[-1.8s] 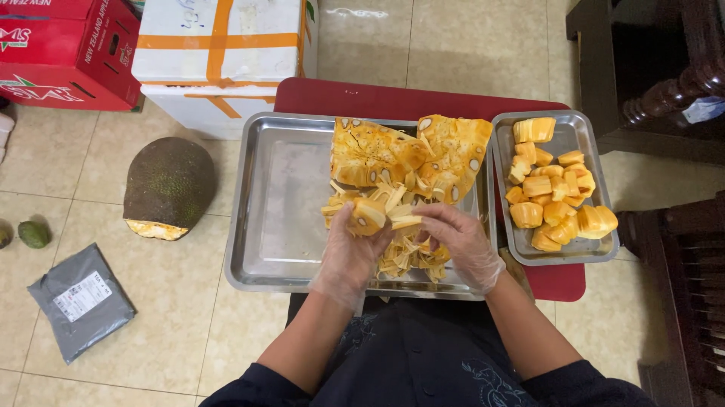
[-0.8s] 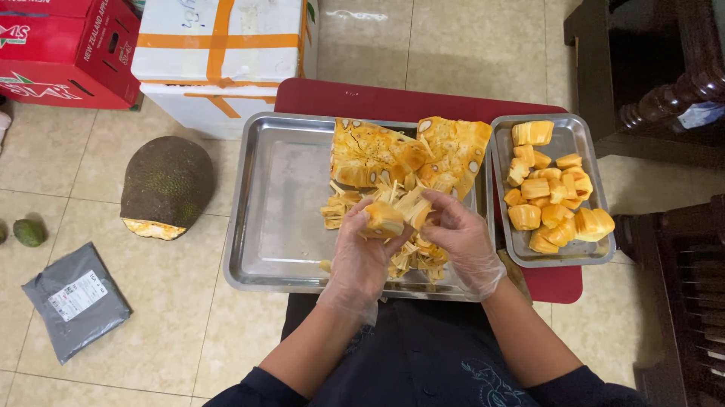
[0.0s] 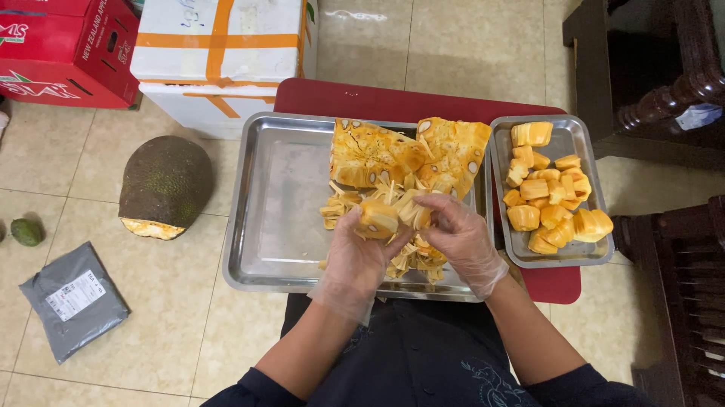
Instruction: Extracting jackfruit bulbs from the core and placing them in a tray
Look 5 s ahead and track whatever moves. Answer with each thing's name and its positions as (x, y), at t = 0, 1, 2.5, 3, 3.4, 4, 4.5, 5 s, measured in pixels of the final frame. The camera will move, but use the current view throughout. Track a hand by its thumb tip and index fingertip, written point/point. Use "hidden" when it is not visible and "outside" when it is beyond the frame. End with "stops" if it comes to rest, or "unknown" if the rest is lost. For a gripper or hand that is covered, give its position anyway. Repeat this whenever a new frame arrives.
yellow jackfruit bulb: (377, 219) (350, 209) (376, 224) (383, 230) (384, 216) (392, 208) (394, 216) (397, 217)
clump of pale jackfruit fibers: (413, 210) (435, 226) (441, 223) hidden hidden hidden hidden hidden
left hand: (361, 202)/(373, 195) (335, 203)/(348, 195) (363, 213)/(379, 207) (370, 217)/(393, 207) (369, 210)/(381, 193) (398, 221)/(378, 193) (409, 241)/(382, 204) (416, 238)/(384, 204)
right hand: (415, 233)/(417, 198) (441, 236)/(439, 199) (434, 241)/(449, 204) (408, 239)/(411, 231) (408, 236)/(410, 194) (409, 220)/(412, 212) (410, 232)/(419, 219) (414, 237)/(422, 225)

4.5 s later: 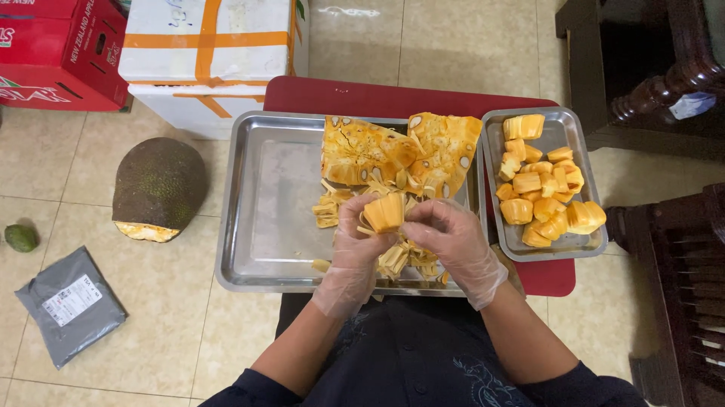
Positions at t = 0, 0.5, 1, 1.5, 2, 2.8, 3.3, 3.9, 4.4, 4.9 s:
yellow jackfruit bulb: (384, 213) (387, 214) (388, 218) (389, 219) (392, 225) (397, 224) (396, 229) (400, 234) (407, 244) (406, 233)
left hand: (400, 238)/(372, 201) (406, 235)/(374, 201) (410, 231)/(375, 202) (409, 237)/(373, 205) (388, 249)/(390, 208) (382, 228)/(397, 199) (383, 232)/(394, 207) (386, 234)/(401, 207) (391, 236)/(411, 225) (397, 238)/(400, 214)
right hand: (400, 229)/(409, 215) (404, 234)/(412, 222) (405, 237)/(414, 232) (410, 240)/(416, 233) (439, 217)/(438, 215) (431, 212)/(428, 210) (421, 222)/(421, 221) (427, 223)/(423, 226) (440, 210)/(433, 216) (447, 214)/(450, 209)

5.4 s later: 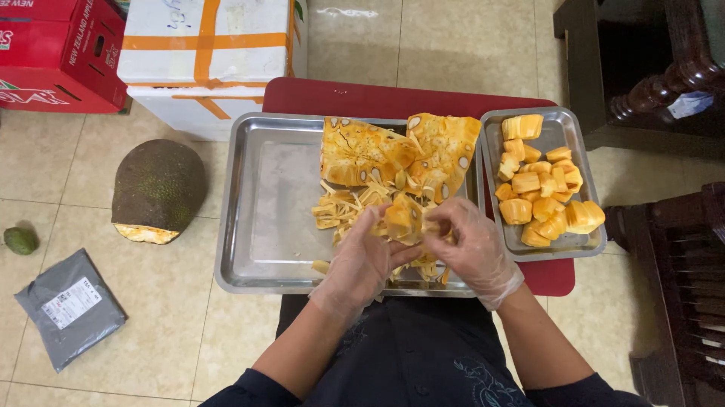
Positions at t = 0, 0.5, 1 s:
left hand: (372, 207)/(391, 203) (401, 235)/(387, 191) (412, 231)/(397, 198)

